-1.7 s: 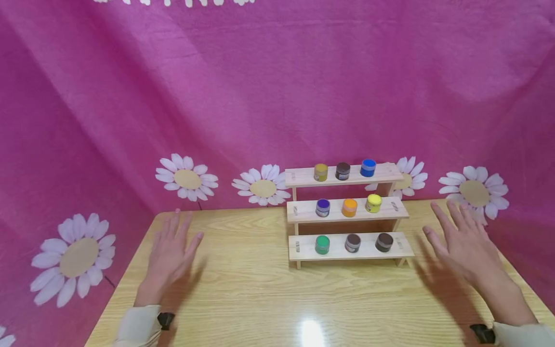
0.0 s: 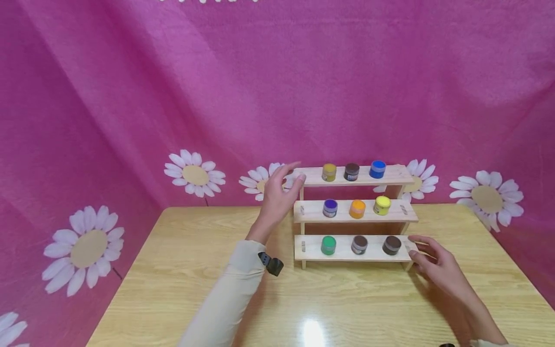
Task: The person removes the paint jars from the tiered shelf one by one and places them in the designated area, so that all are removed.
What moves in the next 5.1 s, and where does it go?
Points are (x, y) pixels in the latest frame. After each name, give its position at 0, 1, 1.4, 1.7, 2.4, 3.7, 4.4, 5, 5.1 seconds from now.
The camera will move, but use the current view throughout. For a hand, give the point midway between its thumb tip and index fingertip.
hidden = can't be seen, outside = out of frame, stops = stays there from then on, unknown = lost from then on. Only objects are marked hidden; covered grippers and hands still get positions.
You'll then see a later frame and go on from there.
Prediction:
mustard yellow paint jar: (329, 173) (329, 173) (329, 173) (319, 175) (287, 194) (268, 235) stops
left hand: (305, 169) (332, 167) (331, 167) (324, 172) (292, 191) (272, 230) (272, 232) (276, 223) (281, 220)

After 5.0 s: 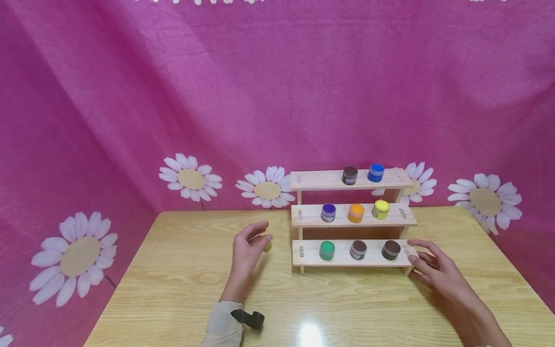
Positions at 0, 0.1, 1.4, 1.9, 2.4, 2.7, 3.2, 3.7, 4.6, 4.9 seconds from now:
dark brown paint jar: (349, 175) (349, 175) (349, 175) (349, 175) (349, 173) (350, 172) (338, 173) (319, 176) (276, 203) (266, 215)
left hand: (274, 227) (279, 224) (332, 180) (347, 170) (355, 169) (355, 168) (344, 169) (326, 174) (282, 201) (272, 212)

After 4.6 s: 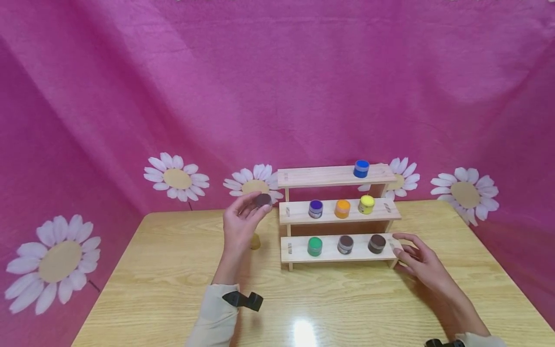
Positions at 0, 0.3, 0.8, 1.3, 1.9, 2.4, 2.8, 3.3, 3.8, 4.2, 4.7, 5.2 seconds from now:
dark brown paint jar: (263, 201) (253, 214) (242, 226) (235, 234) (234, 239) stops
left hand: (269, 199) (260, 210) (249, 222) (241, 230) (240, 235) (239, 234) (243, 227) (274, 215) (315, 191) (338, 173) (360, 165) (363, 163)

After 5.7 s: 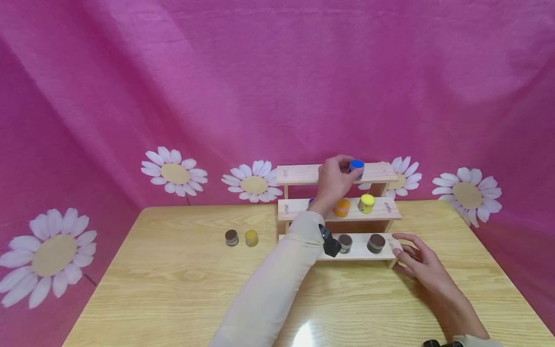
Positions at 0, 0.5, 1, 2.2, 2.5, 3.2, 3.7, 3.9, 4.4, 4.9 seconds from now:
blue paint jar: (356, 168) (341, 174) (310, 187) (225, 220) (213, 228) (209, 238) stops
left hand: (358, 165) (344, 171) (312, 185) (229, 216) (220, 224) (215, 234) (215, 234) (214, 232) (230, 215) (283, 207)

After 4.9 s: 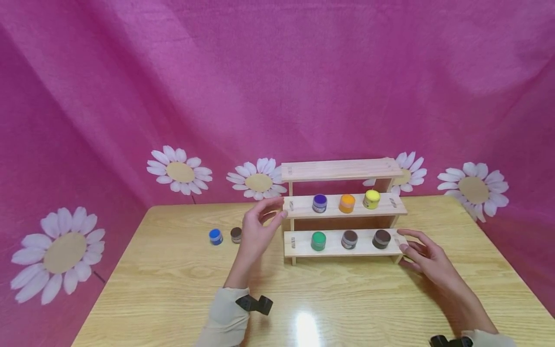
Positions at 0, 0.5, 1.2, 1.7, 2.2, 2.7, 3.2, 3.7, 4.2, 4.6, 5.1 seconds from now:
purple paint jar: (319, 203) (319, 203) (319, 203) (309, 209) (291, 225) (274, 239) (262, 253) (257, 255) stops
left hand: (288, 204) (321, 196) (323, 199) (314, 206) (295, 219) (280, 233) (268, 246) (263, 250) (262, 246) (271, 238) (292, 231)

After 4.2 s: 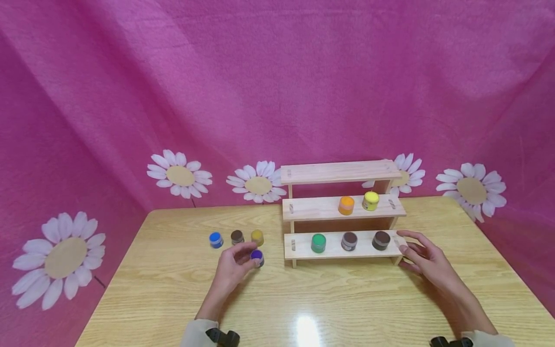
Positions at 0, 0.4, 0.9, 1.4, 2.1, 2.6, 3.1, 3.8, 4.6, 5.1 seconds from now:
orange paint jar: (346, 205) (346, 205) (346, 205) (346, 205) (346, 205) (346, 205) (346, 204) (340, 208) (314, 222) (294, 232)
left hand: (262, 248) (271, 240) (292, 233) (313, 226) (338, 205) (346, 200) (348, 200) (343, 205) (318, 217) (299, 228)

